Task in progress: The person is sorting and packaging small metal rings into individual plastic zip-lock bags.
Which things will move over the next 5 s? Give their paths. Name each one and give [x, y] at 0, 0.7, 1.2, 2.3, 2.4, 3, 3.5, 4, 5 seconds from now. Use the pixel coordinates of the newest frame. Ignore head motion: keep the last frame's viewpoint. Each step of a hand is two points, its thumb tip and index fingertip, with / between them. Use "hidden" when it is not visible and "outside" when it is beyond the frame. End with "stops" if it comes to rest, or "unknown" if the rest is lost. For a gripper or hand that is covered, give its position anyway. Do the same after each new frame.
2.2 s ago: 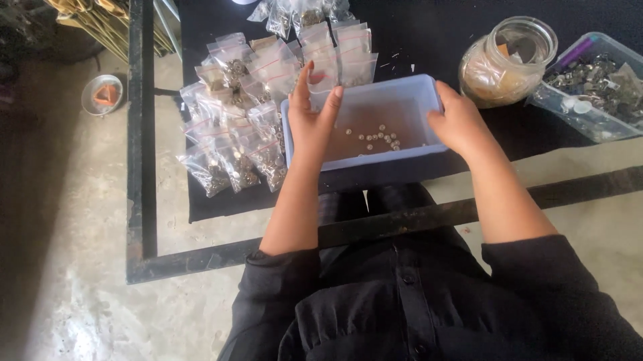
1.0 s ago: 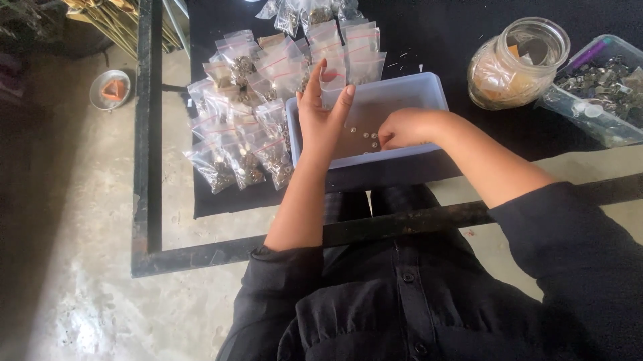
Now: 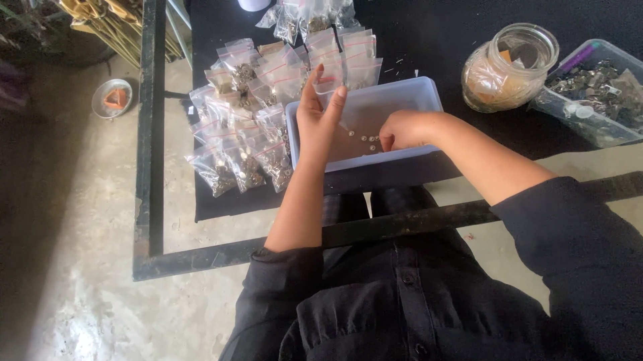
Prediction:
small clear zip-lock bag with red seal: [330, 91] [355, 104] [358, 102] [340, 97] [339, 96] [330, 94] [331, 93] stops
left hand: [342, 90]/[321, 66] [370, 111]/[351, 80] [372, 110]/[354, 82] [359, 100]/[331, 73] [357, 100]/[330, 74] [346, 94]/[318, 70] [346, 94]/[319, 70] [349, 95]/[320, 72] [350, 96]/[326, 71]
right hand: [394, 155]/[389, 157] [388, 92]/[382, 89] [373, 72]/[368, 71] [366, 157]/[371, 159] [372, 158]/[376, 159] [359, 159]/[362, 163] [382, 140]/[380, 142] [393, 150]/[397, 152] [392, 150]/[387, 159]

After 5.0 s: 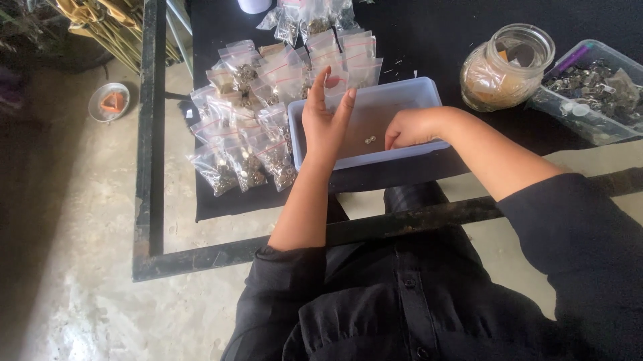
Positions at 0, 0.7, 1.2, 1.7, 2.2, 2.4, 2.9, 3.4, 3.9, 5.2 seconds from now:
small clear zip-lock bag with red seal: [338, 92] [336, 91] [338, 92] [349, 98] [364, 108] [364, 109] [347, 98] stops
left hand: [352, 93]/[329, 69] [351, 93]/[327, 69] [353, 94]/[330, 70] [368, 102]/[343, 76] [377, 115]/[365, 87] [377, 114]/[365, 89] [361, 101]/[344, 75] stops
right hand: [394, 148]/[388, 157] [389, 149]/[381, 152] [392, 154]/[387, 152] [389, 149]/[387, 143] [371, 94]/[365, 94] [363, 93]/[357, 94] [368, 136]/[365, 140] [390, 147]/[393, 153] [381, 145]/[393, 151] [386, 155]/[382, 157]

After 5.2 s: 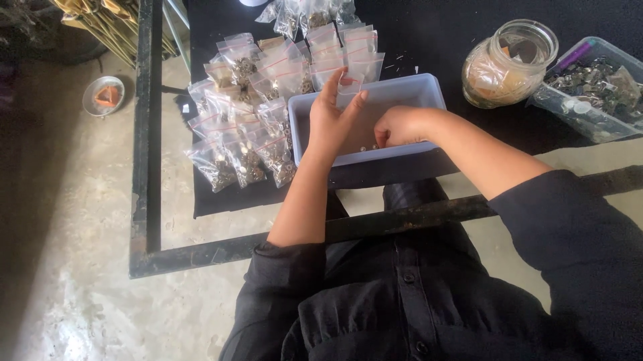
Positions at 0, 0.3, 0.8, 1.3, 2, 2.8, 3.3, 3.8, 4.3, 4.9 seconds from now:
small clear zip-lock bag with red seal: [350, 92] [351, 92] [363, 103] [337, 88] [334, 84] [335, 87] [346, 95] [361, 97] [343, 94] [369, 88]
left hand: [363, 94]/[346, 70] [369, 97]/[345, 70] [378, 110]/[358, 80] [351, 86]/[333, 63] [347, 84]/[326, 61] [351, 84]/[326, 61] [363, 94]/[340, 69] [376, 107]/[362, 78] [358, 94]/[343, 85] [365, 121]/[359, 117]
right hand: [387, 152]/[383, 153] [391, 126]/[382, 124] [371, 90]/[365, 91] [383, 104]/[382, 107] [381, 144]/[385, 153] [388, 152]/[381, 152] [386, 127]/[379, 122] [379, 78]/[370, 77] [352, 119]/[351, 95] [361, 97]/[368, 95]

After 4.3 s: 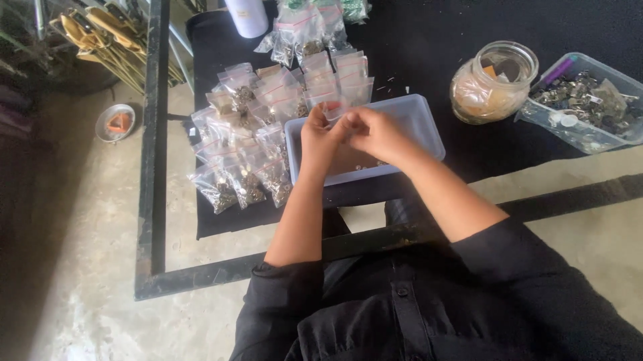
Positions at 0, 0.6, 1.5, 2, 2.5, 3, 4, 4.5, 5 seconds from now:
small clear zip-lock bag with red seal: [338, 116] [362, 110] [349, 89] [351, 93] [350, 94] [360, 91] stops
left hand: [351, 117]/[337, 108] [361, 141]/[355, 136] [387, 172]/[382, 170] [385, 170]/[381, 173] [387, 172]/[382, 170] [387, 168]/[383, 167] [350, 124]/[352, 115] stops
right hand: [347, 140]/[345, 117] [354, 120]/[361, 117] [346, 87]/[341, 83] [360, 90]/[358, 87] [361, 96]/[358, 95] [395, 127]/[397, 131] [499, 75]/[497, 85] [508, 70]/[502, 79] [562, 18]/[547, 7]

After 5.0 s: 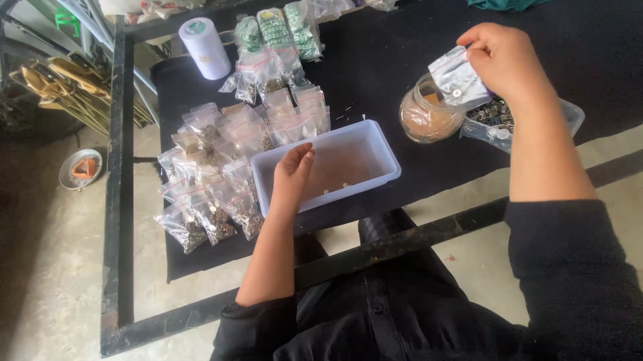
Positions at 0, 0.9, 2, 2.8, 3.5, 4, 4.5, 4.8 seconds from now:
small clear zip-lock bag: [459, 78] [324, 160] [326, 173] [330, 174] [332, 174] [330, 180] [314, 169] [266, 148]
left hand: [310, 154]/[313, 147] [318, 158]/[320, 161] [320, 162]/[321, 163] [326, 162]/[324, 167] [331, 163]/[334, 174] [342, 173]/[348, 168] [321, 173]/[323, 154] [272, 143]/[259, 124]
right hand: [471, 53]/[459, 45] [337, 150]/[333, 134] [331, 159]/[332, 158] [335, 163]/[333, 160] [340, 170]/[336, 168] [339, 188]/[332, 189] [344, 164]/[329, 160] [300, 193]/[296, 195]

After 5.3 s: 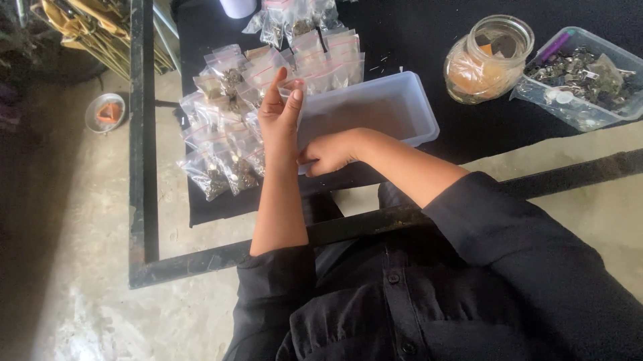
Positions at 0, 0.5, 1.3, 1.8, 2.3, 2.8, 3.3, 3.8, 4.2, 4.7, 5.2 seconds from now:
small clear zip-lock bag: [291, 95] [298, 97] [303, 98] [302, 97] [304, 96] [335, 111] [341, 117] [324, 104] stops
left hand: [300, 90]/[281, 69] [309, 93]/[290, 70] [315, 95]/[295, 70] [315, 94]/[295, 72] [318, 93]/[298, 71] [355, 125]/[339, 90] [358, 126]/[354, 99] [341, 110]/[328, 85] stops
right hand: [302, 176]/[316, 175] [356, 134]/[370, 144] [380, 145]/[385, 149] [393, 148]/[390, 149] [398, 147]/[384, 146] [373, 115]/[369, 109] [356, 105]/[346, 109] [374, 115]/[371, 116] [373, 148]/[373, 146] [394, 150]/[394, 145] [397, 136]/[396, 136]

